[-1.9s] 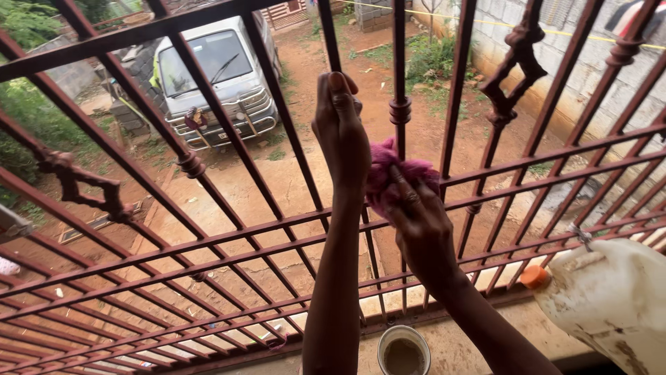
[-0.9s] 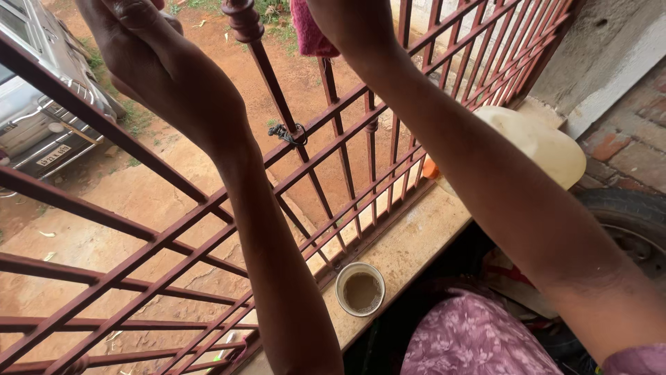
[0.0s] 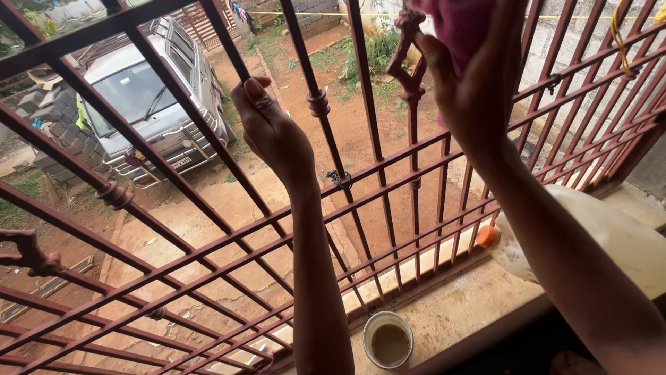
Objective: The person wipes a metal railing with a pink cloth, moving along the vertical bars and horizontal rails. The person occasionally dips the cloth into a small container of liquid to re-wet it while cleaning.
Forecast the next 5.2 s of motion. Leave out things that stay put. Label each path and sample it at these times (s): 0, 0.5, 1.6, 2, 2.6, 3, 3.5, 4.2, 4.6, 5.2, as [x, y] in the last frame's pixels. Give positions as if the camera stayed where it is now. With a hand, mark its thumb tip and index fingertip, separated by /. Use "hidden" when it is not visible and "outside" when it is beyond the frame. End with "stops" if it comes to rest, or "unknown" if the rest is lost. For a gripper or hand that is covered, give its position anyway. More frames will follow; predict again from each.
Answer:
pink cloth: [460, 36] [401, 33] [452, 26] [464, 99] outside outside [588, 7] [530, 59] [545, 19] outside
left hand: [249, 83]/[271, 88] [249, 92]/[272, 98] [407, 15]/[406, 39] [431, 13]/[424, 28] [505, 13]/outside outside outside outside/[486, 17] outside outside
right hand: [424, 40]/outside [396, 82]/[387, 62] [429, 43]/[459, 3] [452, 118]/[463, 91] outside [501, 49]/[513, 13] [566, 31]/outside [510, 74]/[544, 42] outside outside

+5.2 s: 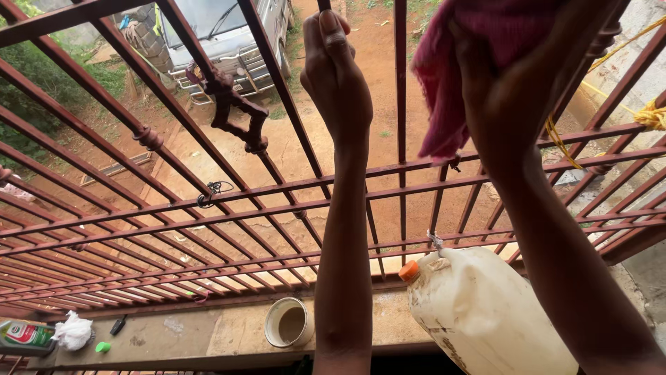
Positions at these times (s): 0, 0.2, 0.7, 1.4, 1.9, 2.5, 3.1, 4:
pink cloth: [473, 57] [445, 38] [457, 45] [453, 9] [508, 87] [482, 118] [498, 31] hidden
left hand: [324, 26]/[350, 37] [320, 26]/[345, 39] [340, 38]/[306, 15] [398, 13]/outside outside [432, 2]/[441, 18] [429, 7]/[439, 19] [433, 7]/[444, 22]
right hand: [459, 50]/[559, 9] [435, 6]/outside [427, 57]/[463, 34] [430, 1]/outside [474, 88]/[547, 45] [461, 117]/[475, 97] [483, 3]/outside unknown

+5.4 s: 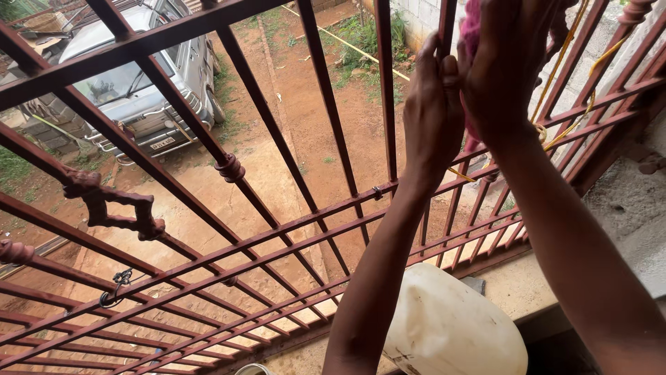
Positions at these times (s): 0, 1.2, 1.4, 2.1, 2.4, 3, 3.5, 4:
pink cloth: [472, 52] [511, 71] [523, 62] [510, 63] [504, 105] [570, 47] [585, 36] [636, 70]
left hand: [446, 62]/[439, 32] [491, 69]/[420, 35] [456, 60]/[416, 37] [449, 64]/[418, 42] [446, 66]/[415, 44] [452, 63]/[422, 39] [448, 63]/[418, 41] [599, 128]/[621, 100]
right hand: [469, 27]/outside outside [519, 54]/[542, 17] [501, 34]/outside [498, 114]/[506, 83] outside [576, 28]/outside [606, 75]/outside

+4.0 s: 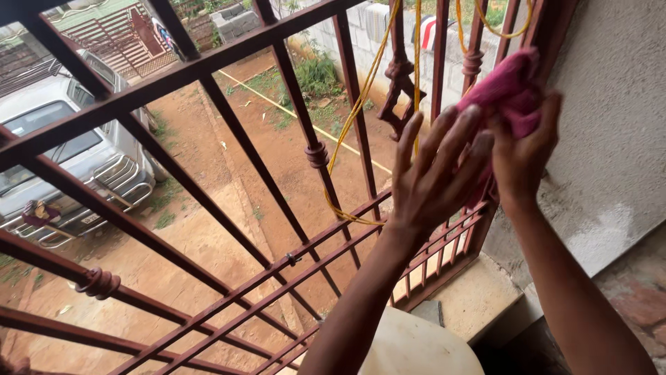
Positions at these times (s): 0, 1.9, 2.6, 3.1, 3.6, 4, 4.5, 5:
pink cloth: [505, 99] [492, 68] [539, 39] [523, 83] [542, 47] [516, 127] [484, 143] [527, 117]
left hand: [484, 152]/[490, 130] [447, 40]/[451, 31] [456, 37]/[454, 41] [453, 42]/[458, 36] [452, 39]/[460, 35] [447, 44]/[457, 28] [442, 116]/[442, 110] [452, 136]/[445, 133]
right hand: [484, 105]/[525, 84] [506, 26]/[535, 6] [553, 4]/outside [522, 85]/[541, 64] [547, 38]/[549, 14] [515, 132]/[515, 105] [492, 136]/[494, 109] [524, 122]/[540, 102]

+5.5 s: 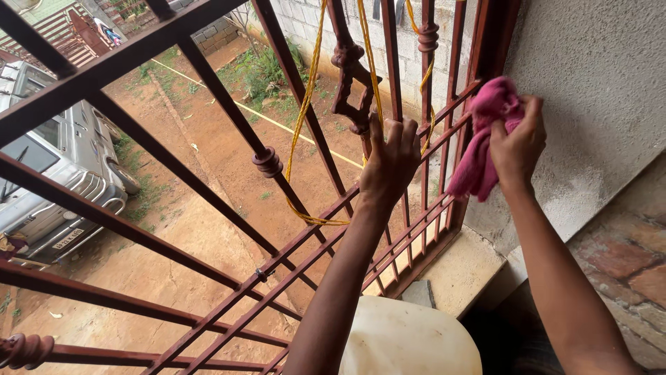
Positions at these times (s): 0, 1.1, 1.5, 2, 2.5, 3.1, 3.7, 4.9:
pink cloth: [487, 130] [468, 141] [404, 205] [431, 177] [418, 161] [375, 204] [421, 151] [382, 194]
left hand: [406, 137]/[399, 137] [401, 177]/[410, 150] [389, 198]/[394, 169] [342, 231]/[345, 208] [340, 223]/[341, 200] [338, 221]/[337, 212] [341, 219]/[340, 216] [332, 235]/[333, 226]
right hand: [488, 120]/[502, 104] [462, 136]/[462, 122] [401, 197]/[402, 188] [425, 172]/[428, 161] [414, 160]/[421, 127] [358, 229]/[349, 227] [411, 170]/[403, 157] [382, 216]/[367, 206]

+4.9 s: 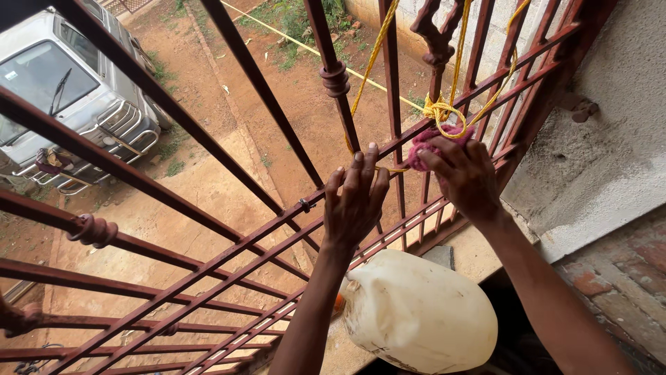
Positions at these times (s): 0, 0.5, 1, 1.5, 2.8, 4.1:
pink cloth: [435, 144] [426, 174] [349, 203] [421, 165] [310, 220] [260, 250]
left hand: [377, 179]/[380, 169] [327, 229]/[327, 214] [329, 229]/[324, 214] [322, 226]/[326, 215] [264, 248]/[262, 242] [202, 288]/[177, 286]
right hand: [430, 168]/[418, 155] [423, 178]/[417, 158] [347, 231]/[335, 223] [415, 180]/[405, 170] [308, 243]/[292, 229] [252, 262]/[240, 259]

